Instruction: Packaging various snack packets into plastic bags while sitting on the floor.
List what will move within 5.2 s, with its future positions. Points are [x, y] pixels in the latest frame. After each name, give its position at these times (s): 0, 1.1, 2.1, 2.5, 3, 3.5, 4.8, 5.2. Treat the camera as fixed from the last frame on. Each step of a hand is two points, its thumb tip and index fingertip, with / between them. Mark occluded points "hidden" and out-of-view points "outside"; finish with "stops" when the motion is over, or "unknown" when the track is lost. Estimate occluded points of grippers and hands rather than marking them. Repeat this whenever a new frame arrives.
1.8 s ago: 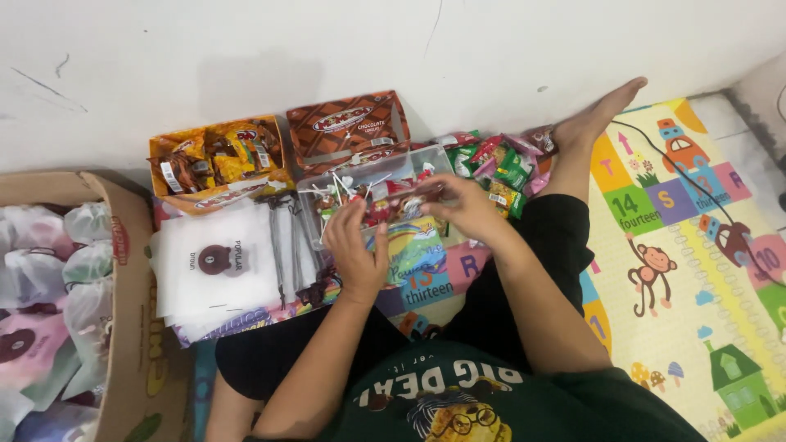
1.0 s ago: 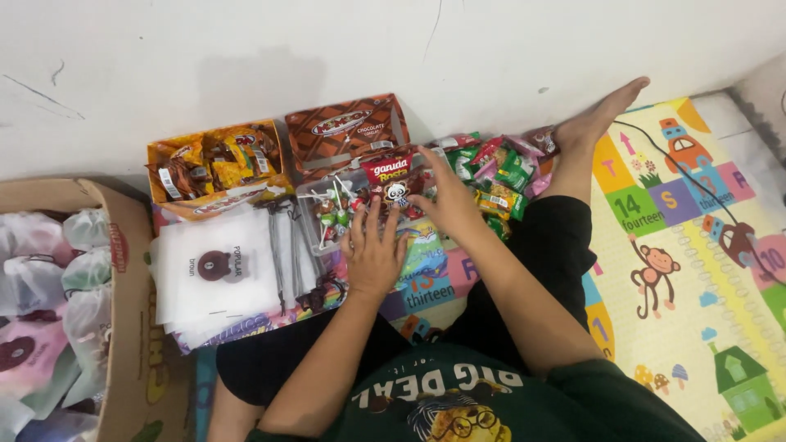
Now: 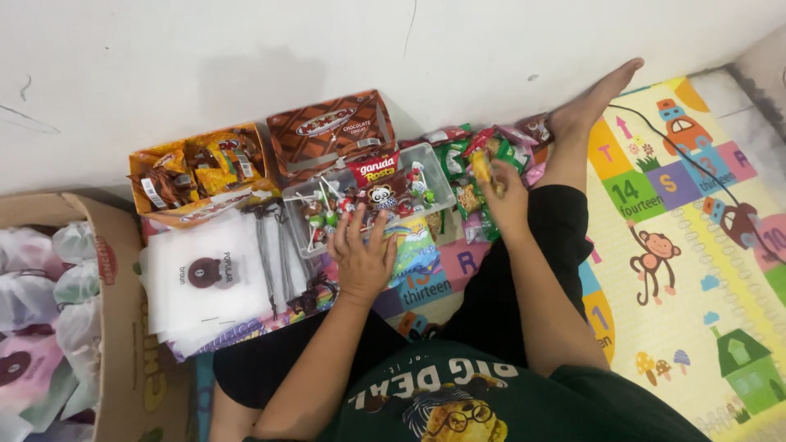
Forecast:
red Garuda Rosta packet: [375, 173] [375, 173] [375, 173] [375, 173] [375, 173] [382, 187] [391, 221] [351, 216]
yellow snack bar: [481, 168] [388, 209] [369, 231] stops
frosted bear drawstring bag: [215, 270] [215, 270] [273, 234] [324, 237] [320, 236] [322, 235] [315, 228] [349, 221]
left hand: [395, 236]/[386, 213] [325, 216]/[317, 206] [321, 233]/[315, 234] [386, 239]/[378, 241] [336, 244]/[343, 233] [341, 243]/[348, 221] [373, 253]/[374, 211] [419, 268]/[428, 237]
right hand: [478, 180]/[492, 161] [414, 212]/[418, 204] [378, 231]/[371, 218] [388, 222]/[384, 220] [397, 190]/[392, 180] [385, 182]/[383, 162] [418, 213]/[399, 206] [399, 229]/[389, 227]

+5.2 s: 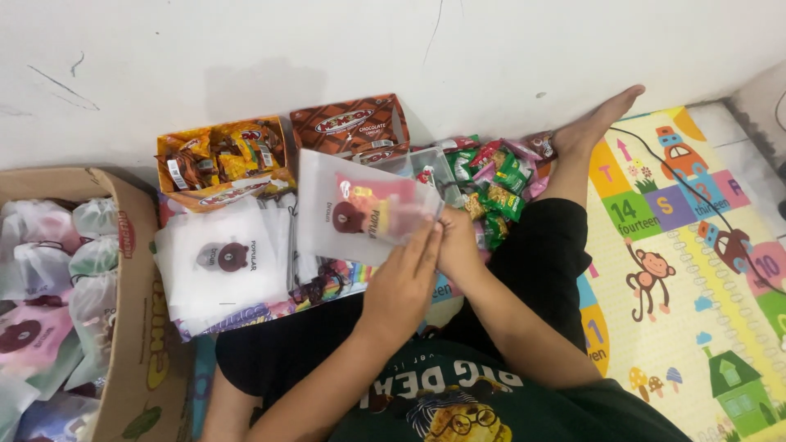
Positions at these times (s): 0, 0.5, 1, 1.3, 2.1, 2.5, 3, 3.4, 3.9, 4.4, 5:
red Garuda Rosta packet: [373, 200] [378, 205] [345, 208] [268, 188] [336, 198] [348, 209] [360, 209] [370, 210] [377, 211] [364, 215] [355, 217]
brown panda snack packet: hidden hidden hidden hidden [445, 177] [403, 223] [391, 234] [399, 235] [394, 242] [391, 246] [387, 243]
frosted bear drawstring bag: [366, 210] [391, 217] [371, 220] [309, 182] [368, 207] [380, 221] [387, 225] [395, 228] [398, 230] [390, 228] [384, 224]
left hand: [430, 258]/[442, 227] [371, 220]/[295, 202] [358, 237]/[334, 203] [291, 210]/[281, 199] [344, 218]/[341, 208] [360, 236]/[354, 220] [379, 254]/[364, 216] [393, 281]/[369, 209] [395, 278]/[369, 211] [387, 266]/[369, 220] [387, 257]/[370, 225]
right hand: [411, 224]/[403, 220] [421, 223]/[410, 213] [404, 237]/[401, 216] [423, 191]/[419, 175] [453, 185]/[463, 164] [438, 227]/[428, 201] [414, 254]/[416, 241] [422, 247]/[419, 232] [420, 251]/[420, 229] [415, 252]/[411, 232] [420, 238]/[409, 230]

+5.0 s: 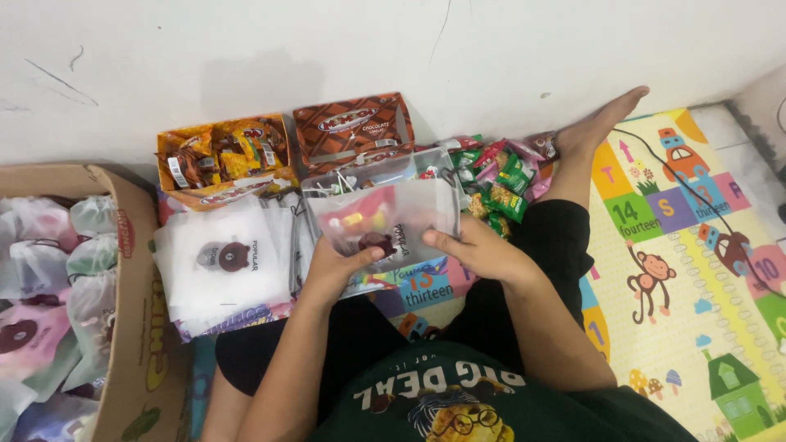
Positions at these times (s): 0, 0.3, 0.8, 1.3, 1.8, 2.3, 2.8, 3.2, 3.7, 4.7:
red Garuda Rosta packet: [357, 217] [365, 218] [308, 202] [304, 200] [343, 205] [366, 209] [302, 192] [302, 194] [312, 199] [327, 201]
brown panda snack packet: [389, 244] [387, 248] [336, 227] [329, 226] [363, 239] [380, 249] [322, 222] [322, 225] [335, 225] [356, 230]
yellow snack bar: hidden hidden hidden hidden [428, 220] [416, 238] [368, 207] [370, 206] [379, 203] hidden
frosted bear drawstring bag: [386, 225] [386, 227] [346, 203] [347, 200] [370, 217] [386, 232] [341, 196] [342, 198] [351, 199] [361, 204]
green lollipop: hidden hidden hidden hidden hidden hidden [426, 195] [423, 194] [435, 159] hidden
left hand: [389, 258]/[371, 225] [398, 264]/[376, 219] [340, 234]/[319, 208] [323, 226]/[312, 210] [356, 244]/[343, 225] [377, 253]/[365, 227] [308, 218]/[311, 203] [312, 225]/[316, 209] [325, 224]/[326, 211] [348, 230]/[350, 216]
right hand: [422, 239]/[411, 231] [420, 240]/[413, 232] [437, 197]/[429, 187] [420, 218]/[414, 196] [441, 227]/[432, 202] [417, 247]/[419, 232] [454, 181]/[446, 178] [428, 201]/[417, 189] [431, 176]/[443, 155] [421, 200]/[417, 191]

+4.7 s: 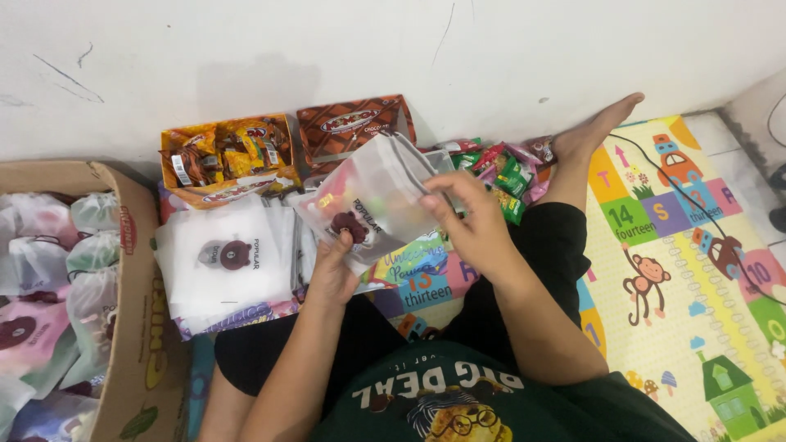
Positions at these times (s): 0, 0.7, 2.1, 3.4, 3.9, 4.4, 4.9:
red Garuda Rosta packet: [332, 199] [366, 207] hidden hidden hidden [383, 255] [376, 232]
brown panda snack packet: [360, 228] [401, 228] hidden hidden hidden hidden hidden
yellow snack bar: hidden [433, 186] hidden hidden [414, 190] hidden hidden
frosted bear drawstring bag: [366, 203] [406, 195] [400, 203] [400, 214] [409, 220] [396, 238] [387, 224]
left hand: [353, 228]/[354, 214] [422, 260]/[401, 215] [320, 202]/[339, 188] [407, 268]/[364, 189] [431, 256]/[383, 209] [353, 211]/[344, 203] [303, 212]/[348, 196]
right hand: [426, 198]/[422, 189] [453, 174]/[447, 170] [503, 174]/[465, 156] [416, 220]/[416, 199] [465, 183]/[462, 159] [429, 225]/[426, 207] [432, 218]/[431, 207]

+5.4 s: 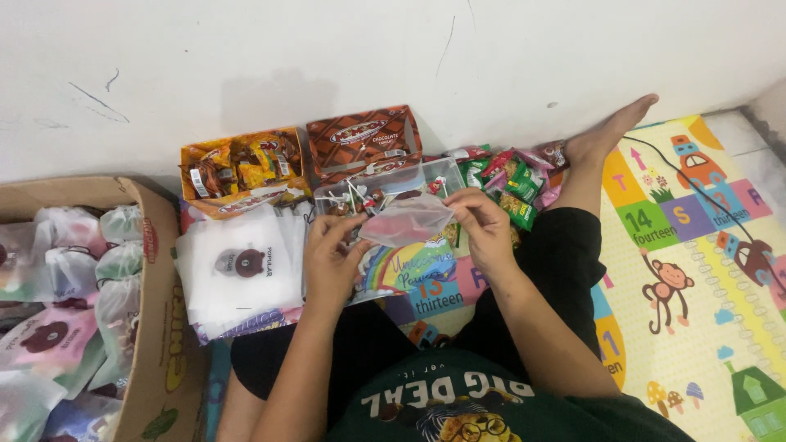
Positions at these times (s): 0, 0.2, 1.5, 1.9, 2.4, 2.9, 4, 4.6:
brown panda snack packet: hidden hidden hidden hidden hidden hidden [394, 266] [363, 258]
yellow snack bar: hidden hidden hidden hidden hidden hidden [403, 208] [345, 194]
frosted bear drawstring bag: [405, 222] [409, 221] [401, 214] [401, 209] [400, 206] [396, 207] [394, 256] [352, 246]
left hand: [374, 242]/[365, 215] [373, 230]/[372, 225] [348, 223]/[353, 232] [400, 246]/[395, 219] [405, 242]/[398, 226] [405, 245]/[395, 243] [386, 250]/[388, 238] [373, 260]/[337, 225]
right hand: [454, 206]/[451, 207] [447, 213]/[444, 201] [448, 205]/[442, 209] [443, 219]/[439, 222] [417, 239]/[421, 234] [418, 244]/[427, 243] [410, 309]/[414, 314] [424, 282]/[423, 273]

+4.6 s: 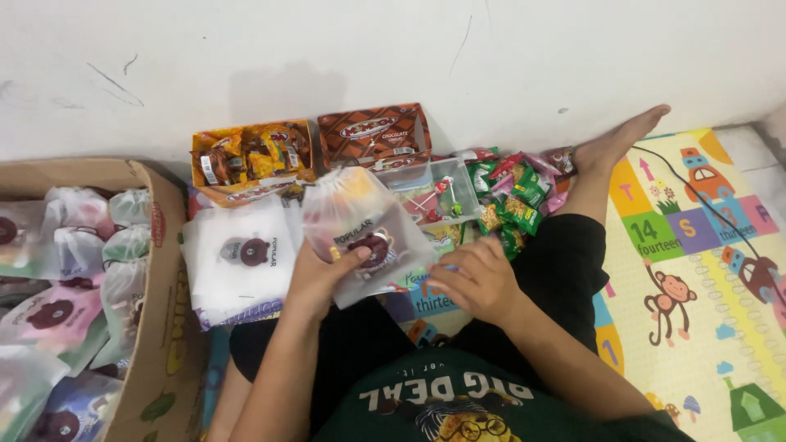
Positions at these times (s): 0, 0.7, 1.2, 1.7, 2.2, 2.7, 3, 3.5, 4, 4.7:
frosted bear drawstring bag: [361, 237] outside [21, 368] [77, 370] stops
green Garuda Rosta packet: hidden hidden hidden hidden [482, 177] [493, 187] [463, 218] [431, 228] [450, 208] [401, 180]
left hand: [380, 252]/[345, 217] [11, 332]/outside unknown
right hand: [430, 277]/[429, 268] [458, 246]/[456, 242] [442, 262]/[438, 258] [463, 249]/[453, 239] [475, 204]/[477, 187] [506, 184]/[512, 176] [449, 251]/[443, 242] [445, 231]/[446, 218] [448, 223]/[463, 200] [427, 176]/[452, 139]

